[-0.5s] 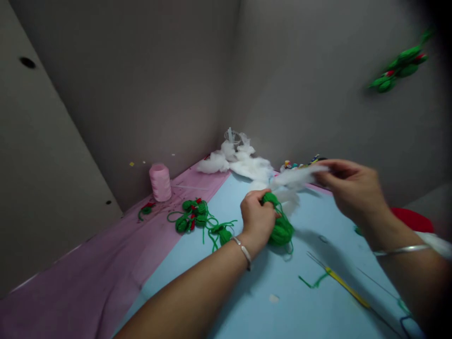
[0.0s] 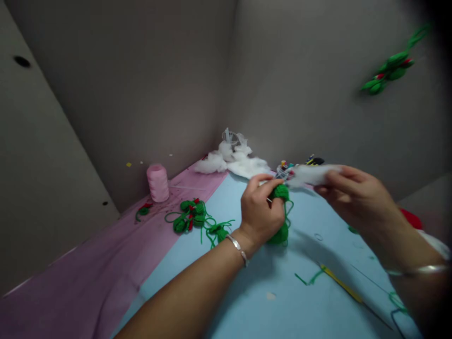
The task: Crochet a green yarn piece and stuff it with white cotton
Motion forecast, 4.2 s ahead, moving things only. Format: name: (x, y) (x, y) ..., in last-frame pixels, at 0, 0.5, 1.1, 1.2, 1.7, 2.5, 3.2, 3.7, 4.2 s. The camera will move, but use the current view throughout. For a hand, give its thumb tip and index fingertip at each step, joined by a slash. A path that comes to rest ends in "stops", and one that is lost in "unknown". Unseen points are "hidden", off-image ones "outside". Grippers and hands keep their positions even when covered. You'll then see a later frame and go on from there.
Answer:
small green crocheted piece: (280, 194) (312, 248) (317, 254) (319, 255) (322, 259) (315, 250) (316, 253) (332, 267) (330, 264)
small white cotton tuft: hidden hidden (363, 262) (362, 265) (355, 279) (331, 278) (331, 271) (335, 273) (338, 275)
left hand: (277, 201)/(284, 184) (320, 257)/(334, 245) (320, 264)/(319, 245) (324, 261)/(323, 247) (336, 272)/(335, 254) (312, 259)/(318, 240) (324, 268)/(334, 259) (344, 301)/(339, 262) (333, 278)/(332, 248)

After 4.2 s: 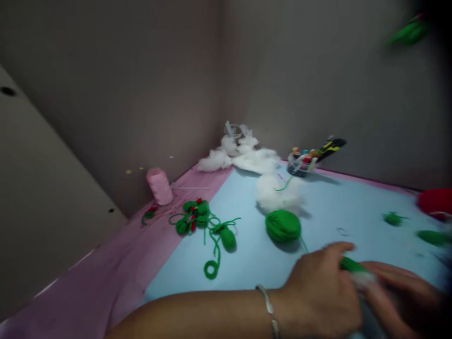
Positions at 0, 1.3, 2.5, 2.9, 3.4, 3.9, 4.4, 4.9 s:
small green crocheted piece: (352, 266) (322, 245) (345, 251) (346, 268) (346, 264) (362, 275) (367, 277) (359, 268)
small white cotton tuft: (364, 280) (342, 265) (348, 264) (350, 279) (353, 282) (354, 286) (379, 293) (354, 281)
left hand: (355, 284)/(354, 247) (337, 266)/(328, 243) (373, 270)/(348, 246) (352, 290)/(354, 263) (345, 280)/(355, 259) (350, 286)/(363, 257) (381, 290)/(381, 268) (355, 279)/(368, 256)
right hand: (343, 276)/(336, 266) (347, 279)/(354, 253) (388, 261)/(383, 232) (356, 276)/(342, 264) (367, 280)/(350, 266) (352, 273)/(349, 268) (377, 279)/(363, 278) (353, 272)/(346, 257)

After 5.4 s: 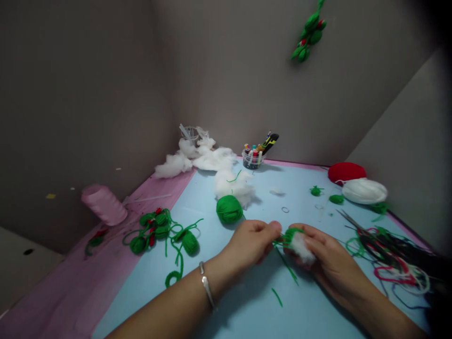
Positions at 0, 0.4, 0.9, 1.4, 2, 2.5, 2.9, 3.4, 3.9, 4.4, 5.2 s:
small green crocheted piece: (292, 236) (291, 245) (300, 238) (295, 238) (293, 245) (302, 252) (295, 250) (290, 238) (303, 247) (286, 240) (295, 243)
small white cotton tuft: (302, 248) (296, 264) (297, 251) (291, 251) (287, 260) (289, 256) (291, 253) (293, 248) (290, 249) (287, 249) hidden
left hand: (282, 232)/(281, 242) (285, 266)/(292, 279) (275, 253)/(283, 265) (289, 250)/(283, 253) (277, 255)/(281, 264) (285, 271)/(283, 279) (305, 260)/(281, 271) (283, 246)/(277, 264) (299, 268)/(284, 275) (276, 245)/(266, 255) (290, 251)/(273, 260)
right hand: (293, 234)/(287, 236) (285, 244)/(287, 245) (297, 241)/(292, 233) (292, 242)/(289, 234) (284, 244)/(285, 241) (300, 256)/(294, 250) (293, 252)/(281, 241) (288, 251)/(276, 229) (296, 252)/(290, 243) (282, 254)/(276, 232) (290, 246)/(279, 236)

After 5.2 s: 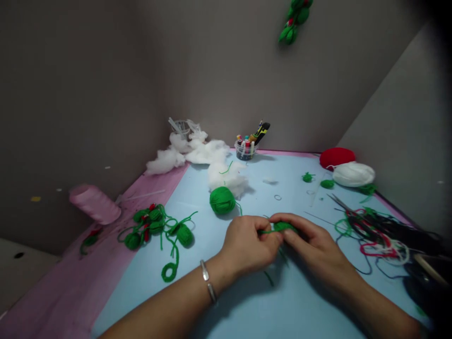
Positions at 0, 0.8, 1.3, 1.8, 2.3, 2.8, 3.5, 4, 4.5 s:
small green crocheted piece: (284, 228) (281, 236) (277, 231) (291, 237) (279, 228) (265, 220) (261, 221) (275, 218) (266, 214)
small white cotton tuft: hidden hidden (277, 231) (272, 227) (268, 223) (264, 220) hidden hidden hidden
tiny white cotton wisp: (270, 180) (270, 180) (270, 180) (270, 180) (270, 180) (268, 192) (265, 216) (279, 221) (271, 219)
left hand: (279, 236)/(263, 245) (292, 248)/(274, 257) (279, 225)/(264, 238) (299, 255)/(280, 263) (271, 227)/(268, 235) (256, 212)/(255, 226) (252, 210)/(254, 220) (264, 215)/(260, 228) (263, 219)/(255, 224)
right hand: (279, 231)/(269, 222) (273, 244)/(272, 243) (273, 237)/(262, 223) (282, 242)/(274, 242) (271, 231)/(275, 225) unknown

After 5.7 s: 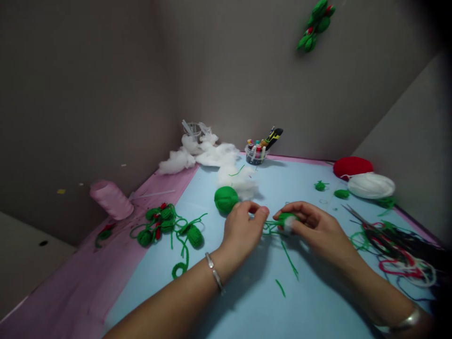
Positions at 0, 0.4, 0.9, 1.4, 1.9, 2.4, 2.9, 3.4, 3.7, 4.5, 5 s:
small green crocheted piece: (286, 221) (285, 223) (277, 224) (285, 224) (284, 228) (277, 226) (288, 228) (277, 229) (279, 229) (284, 228) (276, 222)
green yarn ball: (227, 200) (207, 203) (197, 207) (192, 210) stops
tiny white cotton wisp: (290, 224) (283, 230) hidden hidden hidden hidden hidden hidden hidden hidden hidden
left hand: (267, 210)/(264, 213) (277, 232)/(279, 232) (265, 227)/(261, 234) (280, 230)/(271, 240) (279, 233)/(270, 242) (268, 229)/(261, 237) (279, 236)/(270, 245) (269, 227)/(261, 241) (277, 239)/(268, 249) (271, 231)/(267, 241) (275, 225)/(259, 236)
right hand: (285, 220)/(282, 213) (288, 226)/(278, 216) (275, 230)/(271, 220) (279, 224)/(274, 219) (280, 229)/(272, 226) (276, 232)/(266, 224) (282, 229)/(274, 229) (278, 235)/(265, 226) (282, 245)/(278, 245) (276, 235)/(265, 225) (279, 230)/(271, 210)

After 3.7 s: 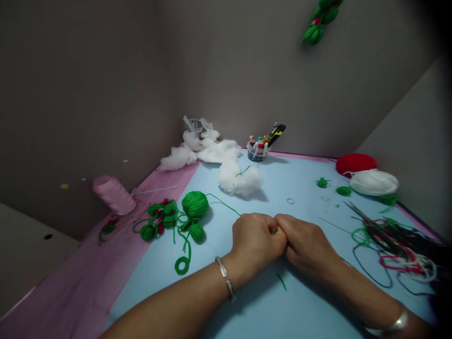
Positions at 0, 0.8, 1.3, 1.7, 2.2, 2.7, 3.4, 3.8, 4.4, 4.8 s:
small green crocheted piece: (281, 224) (286, 223) (279, 218) (287, 216) (290, 222) (282, 221) (273, 207) (275, 212) (274, 217) (277, 221)
left hand: (279, 234)/(270, 244) (273, 227)/(269, 237) (277, 221)/(261, 231) (276, 221)/(274, 228) (275, 222)/(276, 226) (278, 224)/(270, 233) (272, 207)/(263, 222) (277, 222)/(269, 235) (275, 222)/(276, 216) (274, 226)/(278, 217)
right hand: (283, 240)/(279, 240) (278, 230)/(267, 220) (282, 225)/(273, 205) (289, 220)/(280, 203) (296, 225)/(281, 212) (283, 213)/(279, 223) (290, 216)/(291, 214) (287, 216)/(282, 216) (288, 222)/(284, 228) (292, 228)/(291, 238)

